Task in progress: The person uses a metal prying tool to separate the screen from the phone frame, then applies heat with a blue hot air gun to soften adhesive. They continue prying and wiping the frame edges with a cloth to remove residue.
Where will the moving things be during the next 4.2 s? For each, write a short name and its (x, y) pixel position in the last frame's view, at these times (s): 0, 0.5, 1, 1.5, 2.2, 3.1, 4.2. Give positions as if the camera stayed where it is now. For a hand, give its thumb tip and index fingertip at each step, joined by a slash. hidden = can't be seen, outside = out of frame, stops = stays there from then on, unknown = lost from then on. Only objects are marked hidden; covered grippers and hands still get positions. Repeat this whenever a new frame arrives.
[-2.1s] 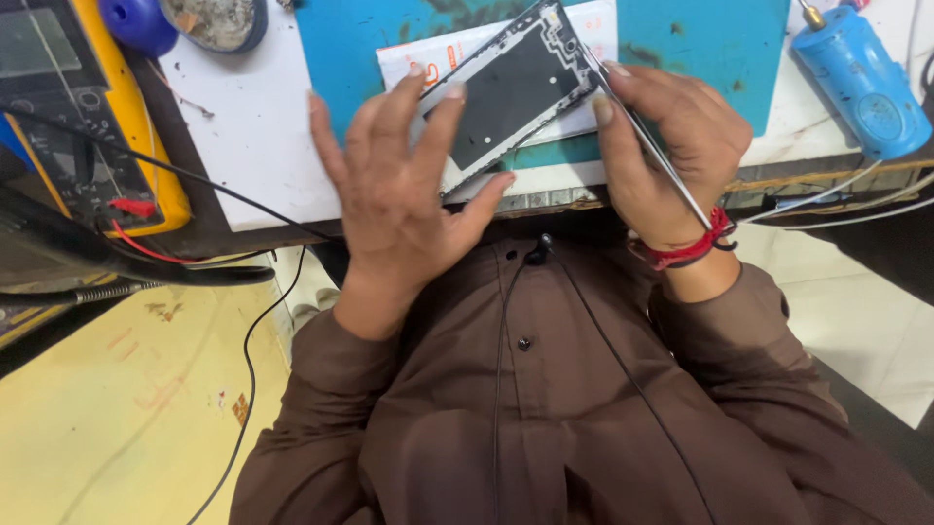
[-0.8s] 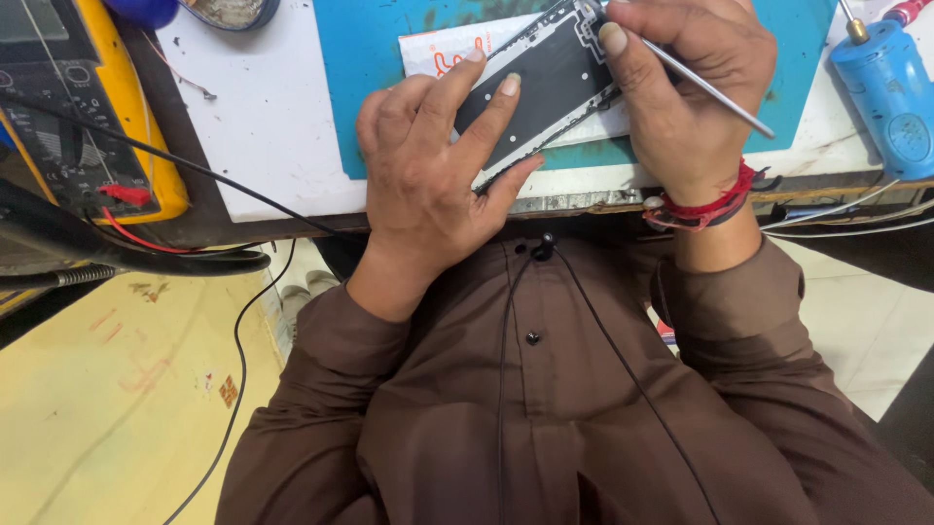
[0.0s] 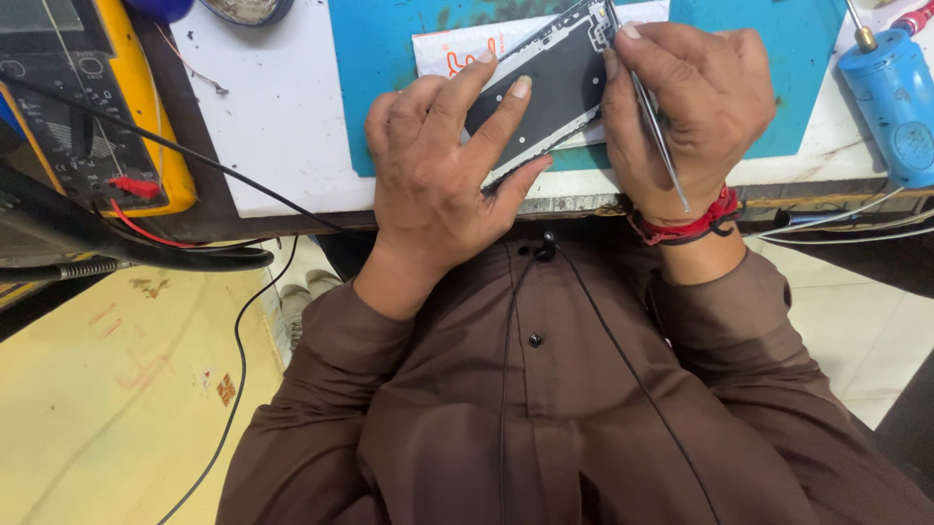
black and silver phone frame: (537, 95) (536, 96) (535, 97) (534, 100) (543, 113) (536, 114) (535, 110)
metal tweezers (prying tool): (651, 114) (662, 101) (667, 106) (687, 93) (660, 129) stops
left hand: (536, 164)/(523, 88) (537, 168)/(524, 90) (537, 166)/(523, 91) (540, 167)/(521, 96) (547, 170)/(524, 103) (542, 172)/(518, 107) (544, 174)/(519, 110)

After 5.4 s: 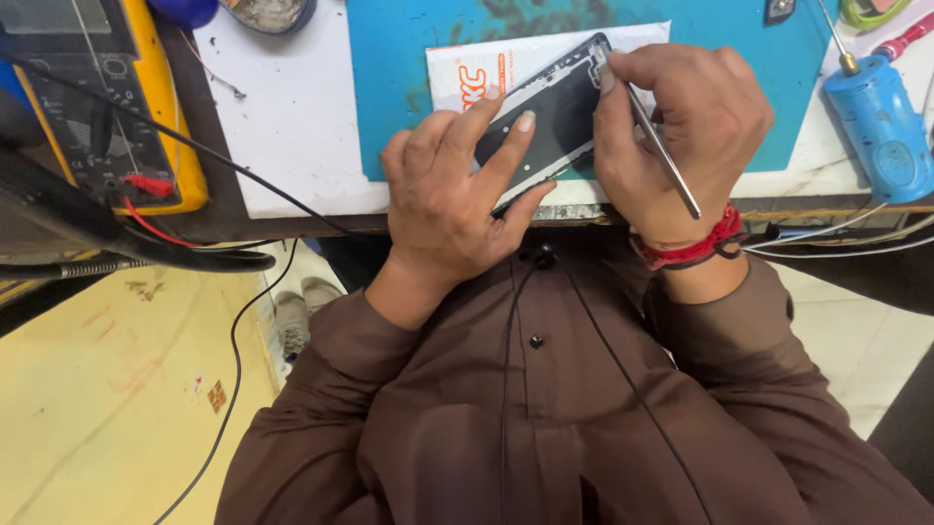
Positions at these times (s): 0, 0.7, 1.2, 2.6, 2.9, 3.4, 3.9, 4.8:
black and silver phone frame: (543, 125) (537, 131) (535, 130) (533, 133) (507, 157) (531, 134) (541, 134) (535, 150)
metal tweezers (prying tool): (652, 137) (588, 173) (577, 177) (643, 38) (419, 20) stops
blue electric tool with metal tip: (880, 127) (880, 127) (880, 127) (880, 127) (880, 127) (854, 124) (763, 190) (666, 210)
left hand: (545, 183)/(525, 121) (542, 185)/(521, 124) (535, 191)/(517, 128) (541, 186)/(517, 126) (539, 185)/(514, 128) (537, 188)/(508, 115) (534, 204)/(484, 114) (437, 246)/(204, 47)
right hand: (631, 88)/(626, 79) (556, 126)/(554, 117) (553, 128)/(552, 119) outside/(610, 6) (505, 49)/(513, 21) (813, 148)/(882, 102) (744, 196)/(782, 153) (624, 213)/(681, 171)

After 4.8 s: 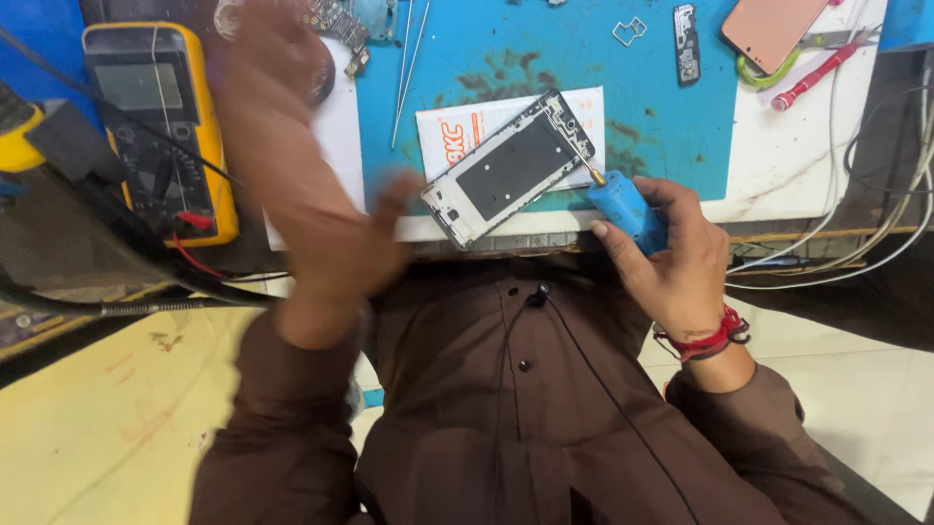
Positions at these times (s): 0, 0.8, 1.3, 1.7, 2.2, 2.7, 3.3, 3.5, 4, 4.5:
black and silver phone frame: (508, 169) (508, 169) (508, 169) (524, 151) (531, 148) stops
blue electric tool with metal tip: (633, 217) (632, 212) (654, 210) (651, 193) (644, 190) stops
right hand: (601, 225)/(645, 187) (596, 217)/(643, 177) (620, 219)/(668, 179) (626, 206)/(664, 176) (622, 203)/(657, 170) (625, 200)/(658, 162) stops

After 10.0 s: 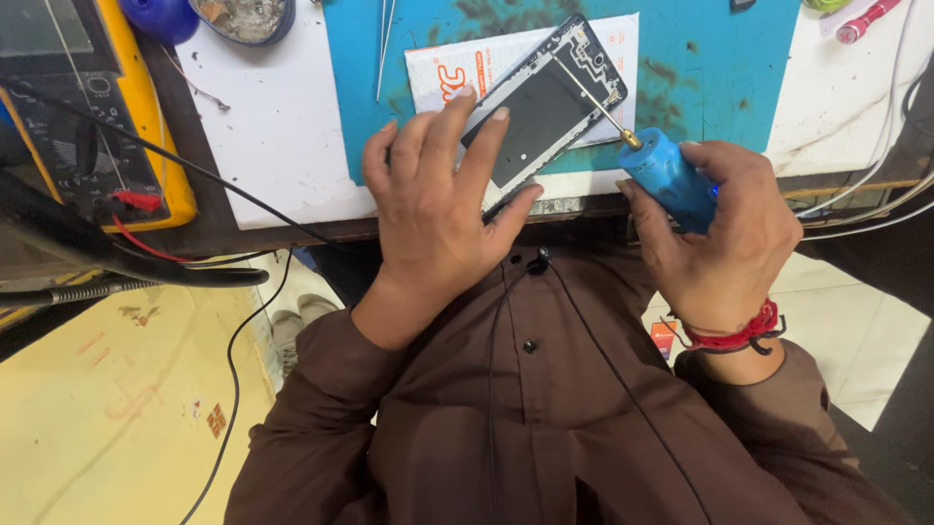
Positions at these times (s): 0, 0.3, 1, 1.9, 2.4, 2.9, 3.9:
blue electric tool with metal tip: (676, 182) (671, 188) (668, 181) (666, 187) (666, 185) (654, 196) (650, 201)
left hand: (532, 188)/(495, 116) (566, 174)/(554, 91) (566, 158)/(571, 73) (562, 159)/(574, 71) (563, 160)/(575, 74) (566, 162)/(568, 81) (565, 165)/(547, 93)
right hand: (631, 182)/(693, 155) (631, 189)/(681, 162) (633, 182)/(680, 150) (632, 190)/(678, 159) (633, 190)/(678, 156) (619, 198)/(665, 165) (619, 205)/(661, 175)

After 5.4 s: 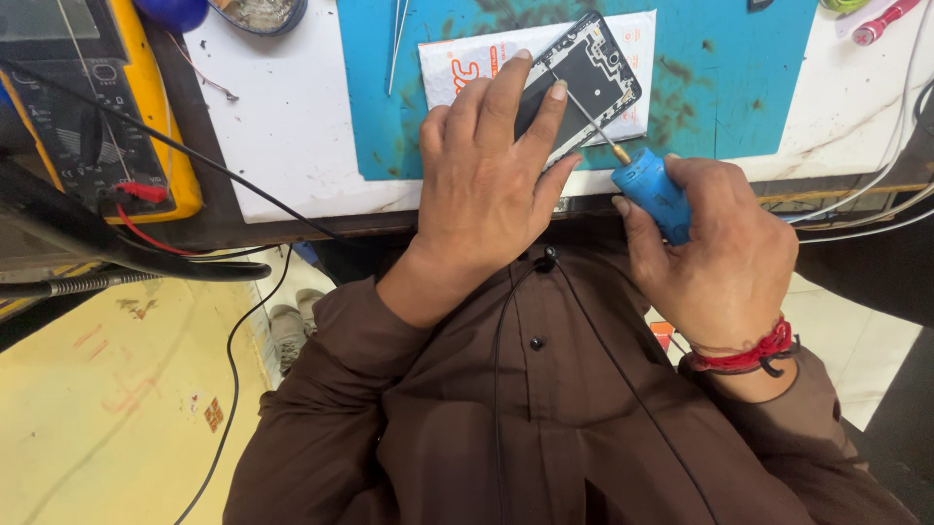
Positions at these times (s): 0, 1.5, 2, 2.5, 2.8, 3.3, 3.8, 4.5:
blue electric tool with metal tip: (661, 200) (853, 61) (877, 68) stops
left hand: (572, 163)/(557, 91) (565, 163)/(546, 60) (558, 184)/(518, 69) (553, 171)/(503, 79) (552, 170)/(505, 82) (552, 172)/(508, 89) stops
right hand: (628, 202)/(673, 177) (773, 125)/(847, 59) (611, 82)/(642, 55) (582, 51)/(601, 12) (578, 58)/(579, 42) (576, 48)/(593, 41) (581, 48)/(596, 38) (594, 54)/(605, 33)

